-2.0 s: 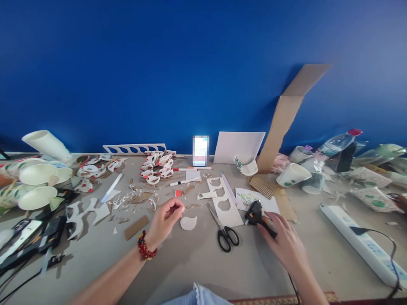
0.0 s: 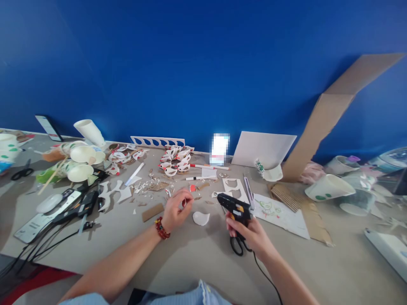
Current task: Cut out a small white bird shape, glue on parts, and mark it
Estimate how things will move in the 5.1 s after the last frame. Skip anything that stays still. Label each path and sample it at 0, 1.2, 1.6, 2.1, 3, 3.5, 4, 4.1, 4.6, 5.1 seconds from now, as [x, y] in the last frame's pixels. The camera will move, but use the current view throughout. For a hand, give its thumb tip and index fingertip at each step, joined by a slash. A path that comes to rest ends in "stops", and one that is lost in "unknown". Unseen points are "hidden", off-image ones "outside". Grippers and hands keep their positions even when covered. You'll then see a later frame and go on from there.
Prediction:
black hot glue gun: [236, 209] [224, 222] [222, 222] [223, 221] [226, 221] [227, 221] [228, 220] [228, 220] [231, 217] [282, 229]
thin brown cardboard sliver: [196, 198] [201, 205] [201, 206] [201, 205] [202, 204] [202, 204] [202, 203] [202, 203] [201, 202] [196, 193]
left hand: [192, 201]/[192, 205] [197, 207]/[198, 210] [197, 208]/[199, 210] [197, 208]/[199, 210] [198, 204]/[198, 209] [198, 203]/[199, 210] [198, 203]/[198, 210] [198, 203]/[198, 210] [196, 201]/[196, 206] [192, 195]/[191, 199]
right hand: [228, 219]/[226, 219] [216, 228]/[218, 231] [216, 228]/[217, 233] [216, 227]/[219, 234] [218, 226]/[222, 233] [219, 225]/[223, 232] [220, 224]/[223, 232] [220, 224]/[223, 232] [223, 222]/[224, 221] [283, 237]/[285, 227]

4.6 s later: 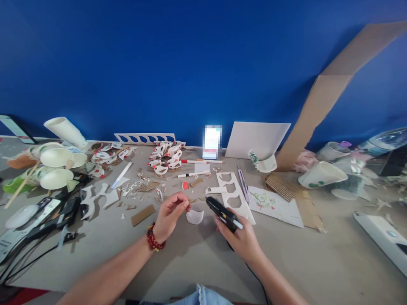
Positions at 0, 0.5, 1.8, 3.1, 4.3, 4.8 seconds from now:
black hot glue gun: [225, 214] [277, 221] [266, 226] stops
thin brown cardboard sliver: [193, 202] [186, 193] [195, 216] stops
left hand: [187, 202]/[187, 206] [182, 195]/[181, 199] [188, 216]/[185, 220] [193, 228]/[197, 212] [191, 223]/[194, 218] [191, 219]/[191, 219]
right hand: [217, 221]/[218, 219] [277, 229]/[279, 218] [206, 218]/[203, 220] [205, 217]/[206, 216] stops

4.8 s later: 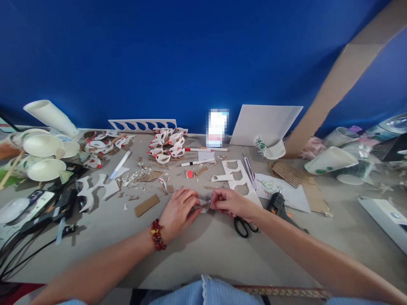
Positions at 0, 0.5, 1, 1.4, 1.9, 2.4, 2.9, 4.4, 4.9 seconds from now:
left hand: [200, 208]/[200, 208] [198, 205]/[199, 208] [198, 206]/[200, 210] [198, 211]/[201, 212] [199, 209]/[201, 212] [208, 216]/[204, 209] [202, 209]/[202, 209] [202, 218]/[204, 209] [202, 218]/[206, 210]
right hand: [213, 207]/[214, 206] [212, 212]/[214, 212] [220, 202]/[218, 206] [212, 212]/[207, 214] [211, 210]/[209, 213] [211, 202]/[216, 205] [212, 206]/[216, 210] [213, 203]/[214, 206] [214, 204]/[214, 205]

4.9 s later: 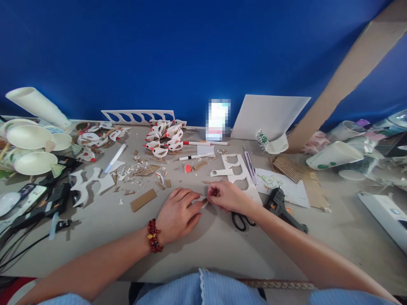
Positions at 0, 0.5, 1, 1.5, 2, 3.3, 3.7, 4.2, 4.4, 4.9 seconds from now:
small white bird cutout: [203, 202] [203, 202] [202, 203] [203, 203] [203, 203] [198, 188] [198, 185] [196, 197] [200, 199] [209, 189]
thin brown cardboard sliver: [205, 199] [205, 199] [204, 200] [205, 200] [204, 200] [197, 189] hidden hidden hidden hidden
left hand: [200, 214]/[204, 205] [201, 216]/[205, 205] [201, 215]/[204, 207] [200, 215]/[204, 207] [201, 216]/[205, 205] [188, 188]/[186, 191] [195, 182]/[190, 186] [205, 181]/[202, 188] [207, 183]/[205, 191] [168, 161]/[162, 184]
right hand: [212, 199]/[212, 200] [213, 199]/[214, 200] [211, 201]/[212, 200] [210, 200]/[212, 199] [211, 199]/[212, 199] [215, 194]/[217, 193] [211, 192]/[204, 182] [200, 203]/[197, 188] [197, 204]/[200, 190] [213, 191]/[207, 181]

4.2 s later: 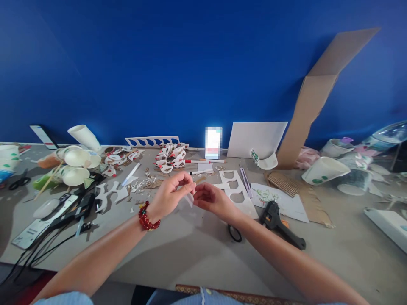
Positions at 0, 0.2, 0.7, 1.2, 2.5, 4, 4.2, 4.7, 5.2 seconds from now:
small white bird cutout: [189, 197] [192, 199] [204, 197] [207, 196] [199, 209] [199, 209] [199, 209] [203, 208] [195, 194]
left hand: [195, 184]/[194, 190] [196, 185]/[196, 192] [169, 168]/[165, 185] [185, 186]/[184, 190] [195, 187]/[197, 189] [197, 192]/[199, 192] [198, 190]/[194, 198] [203, 212]/[210, 189] [189, 193]/[195, 175]
right hand: [194, 206]/[193, 194] [192, 207]/[195, 197] [208, 200]/[203, 191] [209, 198]/[208, 190] [200, 189]/[196, 191] [215, 180]/[214, 183] [214, 179]/[218, 186] [223, 182]/[216, 167] [217, 184]/[213, 187]

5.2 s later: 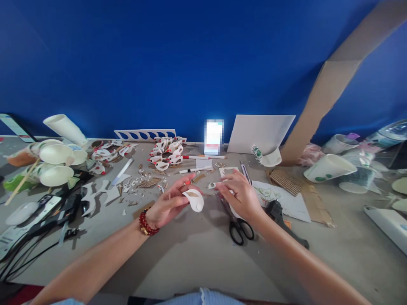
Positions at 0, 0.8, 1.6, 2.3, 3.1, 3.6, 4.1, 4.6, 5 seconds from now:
black hot glue gun: [277, 215] [277, 215] [277, 215] [277, 215] [277, 215] [277, 215] [278, 221] [262, 189] [210, 192]
small white bird cutout: [195, 200] [198, 201] [199, 199] [199, 213] stops
thin brown cardboard sliver: hidden hidden hidden hidden [201, 198] [198, 191] [201, 191] [196, 187] [191, 184]
left hand: [188, 199]/[195, 176] [191, 202]/[198, 189] [195, 207]/[197, 197] [195, 209]/[196, 201] [196, 199]/[198, 201] [194, 193]/[194, 197] [195, 191]/[195, 195] [191, 189]/[192, 193] [186, 185]/[188, 189]
right hand: [219, 186]/[213, 189] [209, 193]/[206, 204] [213, 188]/[211, 187] [211, 193]/[209, 195] [210, 200]/[206, 203] [236, 206]/[228, 198] [282, 231]/[283, 222] [263, 198]/[246, 197] [210, 202]/[208, 204]

